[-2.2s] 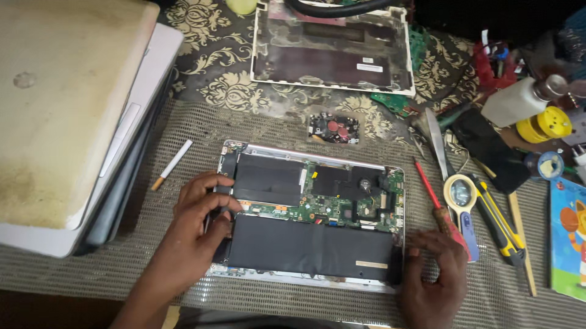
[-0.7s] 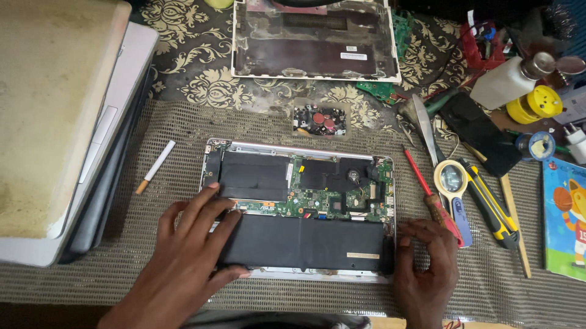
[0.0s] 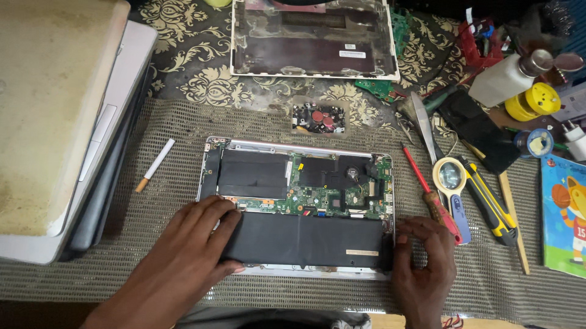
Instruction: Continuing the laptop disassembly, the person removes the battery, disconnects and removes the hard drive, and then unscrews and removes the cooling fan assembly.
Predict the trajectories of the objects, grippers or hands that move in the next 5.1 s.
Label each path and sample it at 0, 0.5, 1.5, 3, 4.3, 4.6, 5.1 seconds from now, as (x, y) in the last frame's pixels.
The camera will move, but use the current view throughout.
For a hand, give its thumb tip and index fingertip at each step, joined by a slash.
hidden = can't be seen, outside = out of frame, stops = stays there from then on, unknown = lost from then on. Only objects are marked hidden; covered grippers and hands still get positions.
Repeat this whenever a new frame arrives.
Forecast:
left hand: (241, 270)/(239, 215) (231, 257)/(251, 221) (309, 268)/(308, 246) (319, 272)/(312, 247) (300, 275)/(310, 247) stops
right hand: (408, 235)/(402, 229) (408, 235)/(401, 228) (413, 233)/(403, 228) (410, 232)/(404, 227) (313, 282)/(322, 227) (313, 281)/(312, 209) (301, 278)/(307, 211)

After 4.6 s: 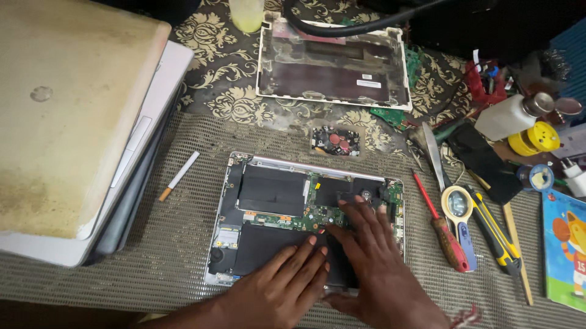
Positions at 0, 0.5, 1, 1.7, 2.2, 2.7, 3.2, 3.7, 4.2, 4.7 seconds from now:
left hand: (323, 294)/(323, 267) (319, 292)/(323, 265) (322, 293)/(324, 267) (328, 297)/(320, 271) (313, 264)/(305, 228) (323, 264)/(310, 230) (330, 268)/(313, 235) (334, 268)/(314, 234) (323, 296)/(312, 233) (319, 277)/(314, 228)
right hand: (323, 300)/(327, 228) (312, 296)/(323, 229) (314, 292)/(320, 230) (333, 285)/(325, 235) (337, 290)/(343, 238) (361, 259)/(353, 242) (355, 248)/(345, 235) (355, 245)/(345, 232) (351, 250)/(345, 234) (345, 258)/(344, 235)

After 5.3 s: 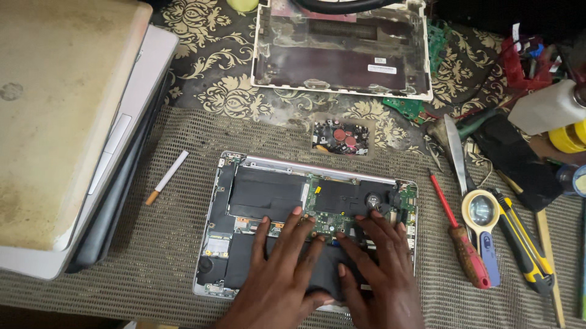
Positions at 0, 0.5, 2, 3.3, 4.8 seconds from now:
red screwdriver: (457, 230) (457, 230) (547, 189) (404, 207) (483, 208)
left hand: (328, 305)/(320, 241) (328, 303)/(321, 242) (338, 296)/(326, 241) (336, 295)/(322, 244) (320, 234)/(328, 243)
right hand: (343, 267)/(339, 235) (343, 268)/(339, 236) outside (357, 228)/(347, 231) (421, 212)/(407, 214)

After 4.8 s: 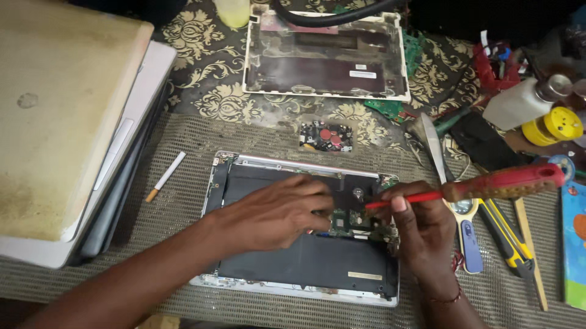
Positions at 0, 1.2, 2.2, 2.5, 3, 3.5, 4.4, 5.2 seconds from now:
red screwdriver: (453, 191) (442, 185) (439, 186) (438, 186) (447, 186) (450, 183) (447, 185) (447, 186)
left hand: (309, 224)/(316, 232) (306, 218)/(322, 236) (312, 218)/(314, 231) (310, 219)/(322, 230) (296, 296)/(296, 235) (313, 289)/(308, 233) (277, 239)/(304, 240) (284, 236)/(309, 231)

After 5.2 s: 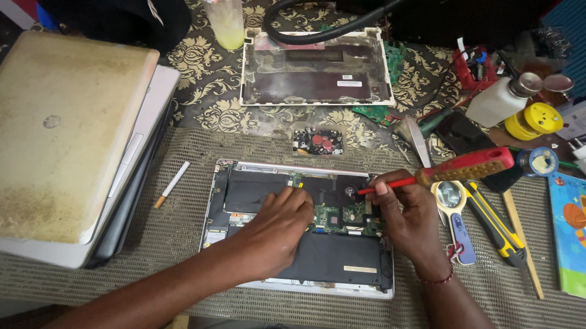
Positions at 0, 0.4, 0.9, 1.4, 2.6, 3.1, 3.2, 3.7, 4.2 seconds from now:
flat black laptop battery: (306, 257) (306, 257) (306, 257) (306, 257) (312, 269) (306, 267) (306, 260) (296, 105) (291, 100)
red screwdriver: (426, 177) (424, 176) (423, 178) (424, 177) (423, 174) (431, 173) (434, 173) (478, 166) (452, 162)
left hand: (282, 234)/(304, 228) (285, 232)/(303, 232) (282, 230)/(303, 229) (286, 231)/(308, 219) (308, 265)/(313, 254) (318, 243)/(321, 244) (320, 234)/(322, 236) (305, 85)/(311, 83) (300, 81)/(301, 79)
right hand: (380, 183)/(371, 192) (378, 184)/(369, 191) (379, 183)/(370, 192) (378, 184)/(370, 191) (378, 183)/(370, 191) (385, 180)/(376, 187) (387, 179)/(378, 187) (431, 159)/(418, 162) (408, 162)/(398, 167)

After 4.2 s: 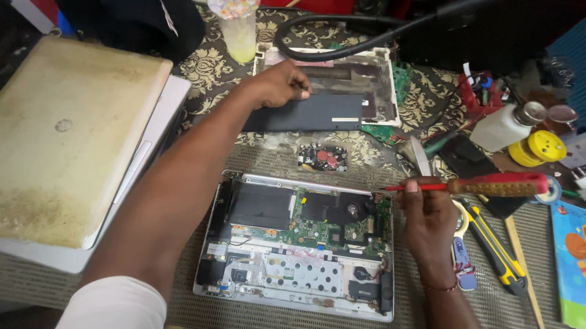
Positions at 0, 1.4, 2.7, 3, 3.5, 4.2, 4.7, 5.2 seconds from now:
red screwdriver: (456, 186) (412, 171) (399, 179) stops
left hand: (308, 97)/(310, 95) (256, 151)/(254, 110) (188, 317)/(273, 237) (226, 327)/(267, 236) (266, 238)/(264, 162) (264, 232)/(275, 188) (259, 248)/(275, 186) (262, 248)/(277, 188)
right hand: (412, 183)/(402, 187) (411, 196)/(419, 206) (409, 206)/(413, 202) (409, 203)/(414, 198) stops

